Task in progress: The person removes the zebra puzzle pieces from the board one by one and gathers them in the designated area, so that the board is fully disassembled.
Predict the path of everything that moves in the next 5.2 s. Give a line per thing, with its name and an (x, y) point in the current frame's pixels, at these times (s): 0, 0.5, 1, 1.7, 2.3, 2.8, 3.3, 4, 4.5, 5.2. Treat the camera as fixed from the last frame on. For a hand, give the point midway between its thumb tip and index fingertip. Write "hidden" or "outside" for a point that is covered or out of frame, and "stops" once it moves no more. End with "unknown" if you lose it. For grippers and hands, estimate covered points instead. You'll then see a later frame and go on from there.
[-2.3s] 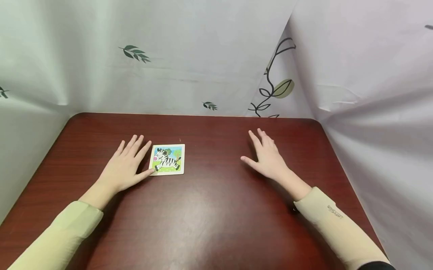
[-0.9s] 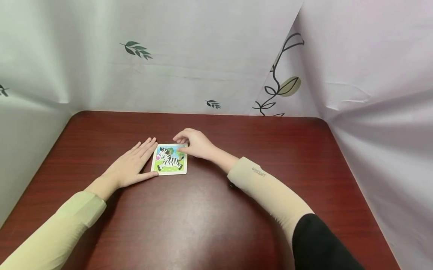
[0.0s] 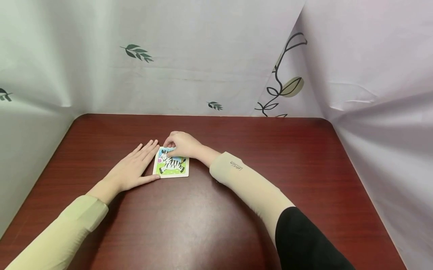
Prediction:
blue corner puzzle piece with zebra head: (163, 153) (163, 153) (163, 152) (184, 142) (202, 148) stops
right hand: (160, 152) (160, 153) (158, 150) (181, 138) (200, 143) (201, 144) (199, 142) (176, 146) (166, 151) (163, 154)

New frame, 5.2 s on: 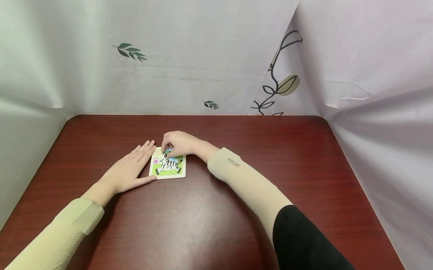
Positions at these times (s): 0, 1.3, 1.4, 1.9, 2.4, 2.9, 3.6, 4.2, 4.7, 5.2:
blue edge puzzle piece with dark green tree: (168, 152) (168, 151) (168, 151) (168, 151) (168, 147) (190, 142) (215, 147) stops
right hand: (159, 155) (160, 155) (159, 155) (160, 152) (160, 145) (183, 140) (209, 145) (212, 146) (211, 144) (197, 142)

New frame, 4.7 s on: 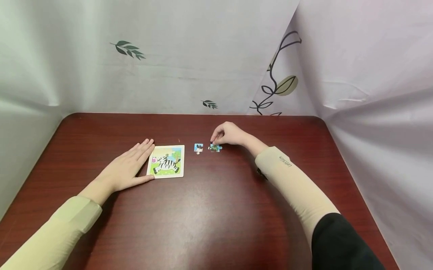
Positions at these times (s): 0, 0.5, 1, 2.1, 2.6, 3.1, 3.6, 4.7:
blue and light green corner puzzle piece: (177, 152) (177, 152) (177, 152) (176, 152) (176, 151) (176, 151) (176, 150) (192, 144)
right hand: (209, 143) (195, 142) (180, 144) (167, 151) (167, 152) (168, 152) (168, 151) (186, 141)

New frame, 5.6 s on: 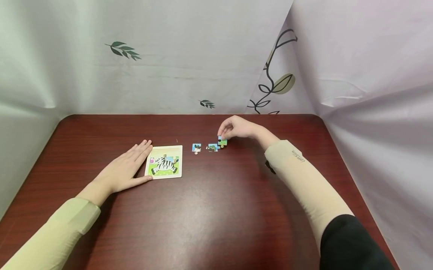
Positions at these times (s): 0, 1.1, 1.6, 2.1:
blue and light green corner puzzle piece: (223, 141) (230, 146) stops
right hand: (218, 138) (227, 142) stops

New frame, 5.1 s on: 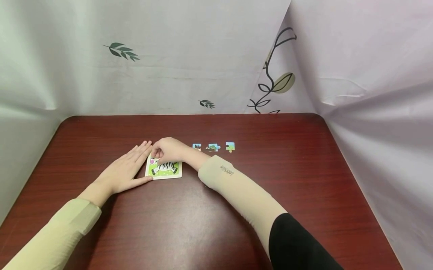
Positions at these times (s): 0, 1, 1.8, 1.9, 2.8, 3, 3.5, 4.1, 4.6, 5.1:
puzzle piece with pink zebra nose: (154, 162) (154, 161) (152, 161) (153, 161) (153, 161) (153, 161) (153, 160) (166, 147) (189, 152) (195, 162)
right hand: (150, 161) (149, 162) (148, 159) (148, 159) (148, 166) (149, 166) (148, 164) (161, 152) (185, 157) (191, 167)

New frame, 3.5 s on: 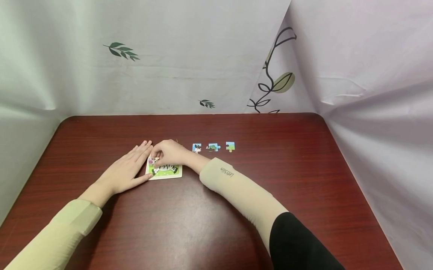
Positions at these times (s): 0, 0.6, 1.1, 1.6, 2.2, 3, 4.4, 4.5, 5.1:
puzzle piece with pink zebra nose: (154, 160) (166, 147) (189, 152) (195, 162) (197, 163) stops
right hand: (148, 165) (161, 152) (185, 157) (191, 167) (192, 163) (193, 162) (163, 160) (162, 161) (159, 163)

